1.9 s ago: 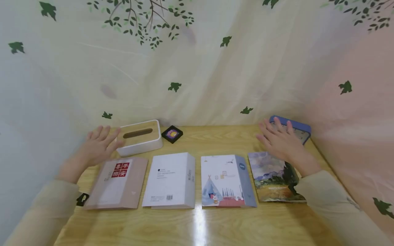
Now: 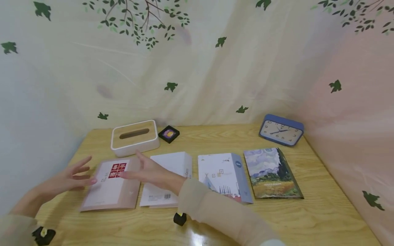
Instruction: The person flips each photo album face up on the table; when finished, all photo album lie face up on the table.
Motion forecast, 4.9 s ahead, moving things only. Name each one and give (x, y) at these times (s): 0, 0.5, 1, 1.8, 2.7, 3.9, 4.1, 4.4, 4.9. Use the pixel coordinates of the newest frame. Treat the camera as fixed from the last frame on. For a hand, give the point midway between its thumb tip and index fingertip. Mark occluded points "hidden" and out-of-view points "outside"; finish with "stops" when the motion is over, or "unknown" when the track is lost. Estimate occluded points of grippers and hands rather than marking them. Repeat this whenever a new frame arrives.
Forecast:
left hand: (93, 168) (95, 173) (97, 177) (98, 177) (98, 178) (98, 180) (99, 179) (100, 179) (104, 176)
right hand: (129, 161) (126, 168) (127, 174) (132, 176) (134, 173) (135, 170) (135, 169) (135, 169) (132, 164)

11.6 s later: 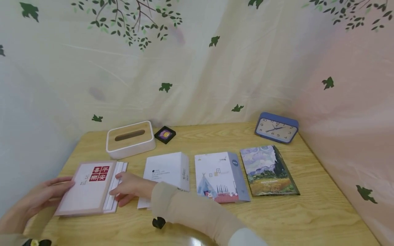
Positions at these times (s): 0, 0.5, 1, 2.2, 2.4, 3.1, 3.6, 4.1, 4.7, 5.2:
left hand: (75, 181) (75, 163) (130, 169) (149, 182) stops
right hand: (113, 186) (127, 168) (166, 156) (181, 166) (182, 169) (183, 174) (180, 172) (181, 167) (182, 165) (181, 164)

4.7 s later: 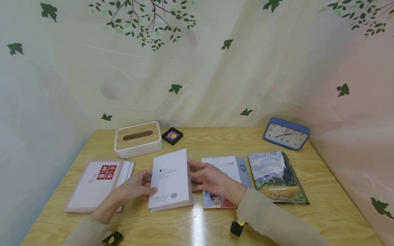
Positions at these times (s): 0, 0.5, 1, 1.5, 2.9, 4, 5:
white photo album with black text: (171, 180) (170, 180) (169, 179) (169, 177) (175, 170) (173, 170) (169, 170)
left hand: (157, 182) (158, 182) (156, 182) (156, 181) (168, 173) (167, 165) (165, 164)
right hand: (189, 167) (188, 165) (184, 162) (183, 160) (182, 153) (182, 153) (176, 161)

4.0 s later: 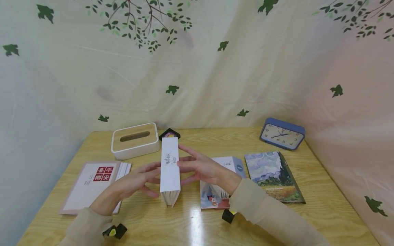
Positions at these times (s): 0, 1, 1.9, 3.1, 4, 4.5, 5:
white photo album with black text: (170, 171) (166, 171) (166, 172) (165, 175) (162, 177) stops
left hand: (164, 166) (162, 164) (157, 166) (148, 169) (144, 169) stops
right hand: (179, 154) (173, 161) (174, 166) (178, 169) stops

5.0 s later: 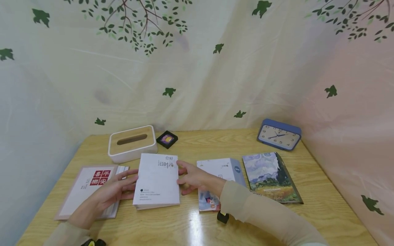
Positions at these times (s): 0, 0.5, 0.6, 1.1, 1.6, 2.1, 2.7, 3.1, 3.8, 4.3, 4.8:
left hand: (139, 172) (141, 173) (141, 173) (140, 174) (140, 168) (163, 159) (203, 167) (204, 172) (208, 180) (209, 181) (209, 184)
right hand: (177, 172) (177, 172) (177, 172) (177, 172) (178, 172) (199, 156) (238, 154) (241, 161) (239, 164) stops

